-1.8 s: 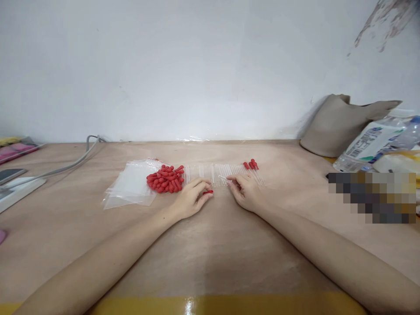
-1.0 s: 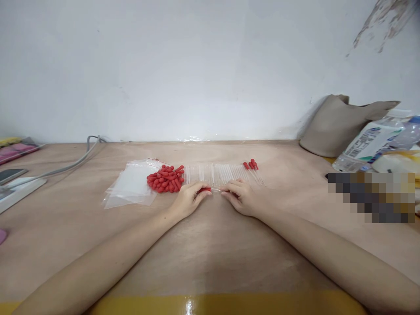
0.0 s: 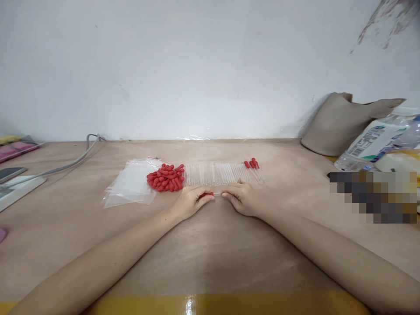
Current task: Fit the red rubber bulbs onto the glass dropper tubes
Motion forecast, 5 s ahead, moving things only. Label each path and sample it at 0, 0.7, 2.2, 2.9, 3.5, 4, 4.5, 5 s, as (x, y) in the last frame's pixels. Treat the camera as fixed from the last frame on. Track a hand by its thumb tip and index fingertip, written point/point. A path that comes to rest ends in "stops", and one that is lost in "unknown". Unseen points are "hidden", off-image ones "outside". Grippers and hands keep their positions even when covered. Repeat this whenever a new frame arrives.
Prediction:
red rubber bulb: (209, 194) (207, 192) (251, 154) (253, 161) (253, 161) hidden hidden hidden
glass dropper tube: (220, 194) (221, 192) (260, 162) hidden hidden hidden hidden hidden
glass dropper tube: hidden hidden hidden hidden hidden (241, 162) (224, 179) (223, 181)
left hand: (214, 197)/(213, 196) (212, 194)/(214, 192) (209, 193)/(214, 186) (209, 194)/(213, 190) (209, 195)/(213, 192) (209, 194)/(212, 193) (182, 165)/(185, 166) (182, 167)/(180, 171)
right hand: (224, 194)/(220, 196) (228, 192)/(225, 195) (253, 163)/(259, 171) (251, 170)/(257, 177) (247, 173)/(249, 179) (244, 169)/(244, 172) (232, 182)/(226, 181) (232, 184)/(228, 184)

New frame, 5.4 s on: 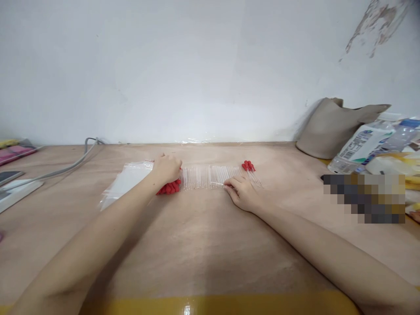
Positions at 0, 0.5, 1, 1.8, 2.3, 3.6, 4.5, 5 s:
red rubber bulb: hidden (201, 194) (201, 189) (206, 198) (203, 192) (202, 193) (254, 165) (256, 167)
glass dropper tube: (219, 184) (221, 181) (216, 189) (217, 197) (217, 191) (214, 193) (259, 173) (260, 175)
left hand: (178, 169)/(176, 172) (197, 197)/(205, 192) (204, 191)/(205, 191) (209, 200)/(211, 201) (208, 197)/(208, 192) (207, 196)/(208, 190) (204, 198)/(207, 192) (204, 198)/(207, 194)
right hand: (228, 187)/(225, 188) (230, 185)/(224, 183) (223, 192)/(219, 191) (223, 196)/(217, 197) (223, 194)/(219, 192) (220, 194)/(220, 196) (259, 175)/(260, 177) (257, 173)/(260, 178)

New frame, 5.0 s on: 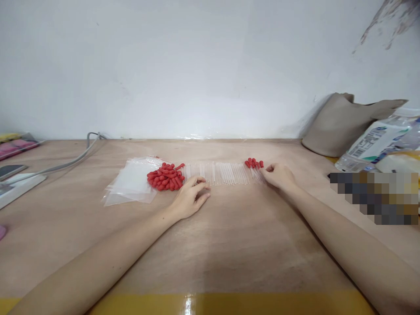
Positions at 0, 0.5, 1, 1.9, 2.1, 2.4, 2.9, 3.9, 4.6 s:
glass dropper tube: hidden hidden hidden (243, 170) (231, 177) (224, 177) stops
left hand: (208, 194)/(211, 191) (208, 194)/(211, 190) (208, 194)/(211, 190) (206, 191)/(206, 191) (193, 177)/(192, 177) (181, 169)/(179, 169) (187, 171)/(179, 171) (183, 167)/(176, 168) (203, 179)/(201, 179)
right hand: (261, 170)/(265, 175) (252, 169)/(255, 172) (248, 172)/(249, 173) (244, 170)/(245, 171) (235, 177)/(236, 178) (231, 182)/(224, 178) (231, 182)/(225, 180) stops

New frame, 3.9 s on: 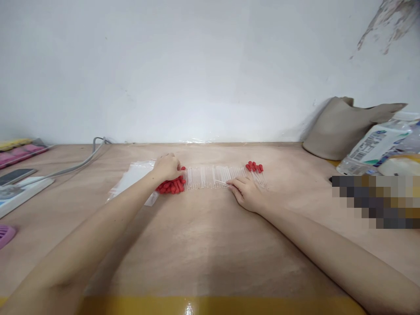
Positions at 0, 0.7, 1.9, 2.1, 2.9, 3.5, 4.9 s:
red rubber bulb: hidden (204, 182) (210, 197) (210, 198) (207, 197) (207, 195) (252, 165)
glass dropper tube: (224, 183) (224, 183) (221, 196) (221, 196) (220, 196) (220, 195) hidden
left hand: (185, 171)/(178, 171) (204, 182)/(202, 183) (212, 199)/(215, 201) (213, 199)/(215, 199) (212, 199)/(214, 198) (212, 198)/(215, 195) (209, 198)/(213, 193)
right hand: (231, 187)/(226, 185) (233, 187)/(228, 186) (227, 195)/(223, 198) (228, 195)/(224, 197) (226, 197)/(224, 199) (222, 196)/(224, 200) (247, 174)/(251, 178)

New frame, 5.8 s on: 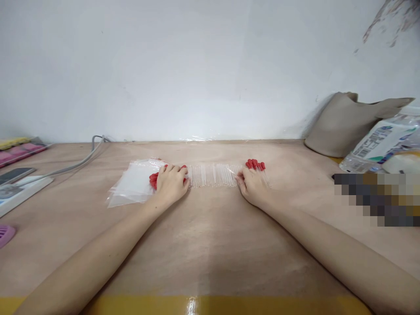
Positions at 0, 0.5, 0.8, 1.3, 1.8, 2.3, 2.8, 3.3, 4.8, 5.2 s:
red rubber bulb: hidden hidden (212, 188) (210, 191) (210, 187) (213, 195) (211, 192) (211, 195) (261, 164) (261, 163)
glass dropper tube: (234, 173) (232, 175) (230, 178) (225, 185) (223, 188) (224, 194) (224, 190) (224, 195) (266, 172) (265, 172)
left hand: (188, 176)/(187, 175) (188, 173)/(192, 169) (205, 190)/(213, 187) (213, 192)/(216, 191) (213, 191)/(215, 187) (216, 197)/(218, 197) (215, 195)/(216, 190) (216, 198)/(218, 195) (212, 196)/(216, 190) (213, 196)/(216, 191)
right hand: (239, 177)/(239, 178) (238, 180)/(232, 176) (238, 180)/(232, 181) (233, 187)/(227, 185) (230, 190)/(224, 190) (230, 193)/(225, 194) (232, 191)/(230, 192) (229, 194)/(228, 198) (262, 169)/(266, 174) (259, 169)/(262, 171)

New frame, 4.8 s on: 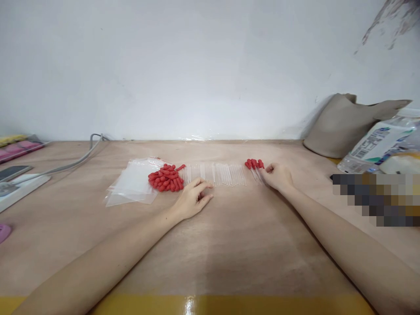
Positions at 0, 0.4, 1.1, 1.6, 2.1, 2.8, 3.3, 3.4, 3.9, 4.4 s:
red rubber bulb: (182, 167) (182, 167) (182, 167) (183, 164) (185, 162) (206, 181) (208, 186) (208, 186) (211, 191) (209, 192)
glass dropper tube: hidden hidden (240, 171) (229, 178) (224, 185) (225, 179) (222, 184) (221, 185) (222, 192) (223, 191)
left hand: (211, 195)/(215, 189) (212, 196)/(215, 190) (211, 195)/(215, 193) (195, 174)/(197, 172) (180, 167)/(187, 163) (208, 184)/(207, 182) (211, 189)/(212, 183) (211, 189)/(214, 185) (213, 193)/(216, 194) (214, 195)/(216, 193)
right hand: (261, 169)/(265, 174) (258, 169)/(261, 171) (244, 175)/(246, 180) (235, 181)/(233, 181) (233, 185)/(228, 184) (235, 182)/(228, 178) (229, 187)/(224, 185) (228, 189)/(223, 186) (227, 191)/(219, 191) (230, 192)/(225, 190)

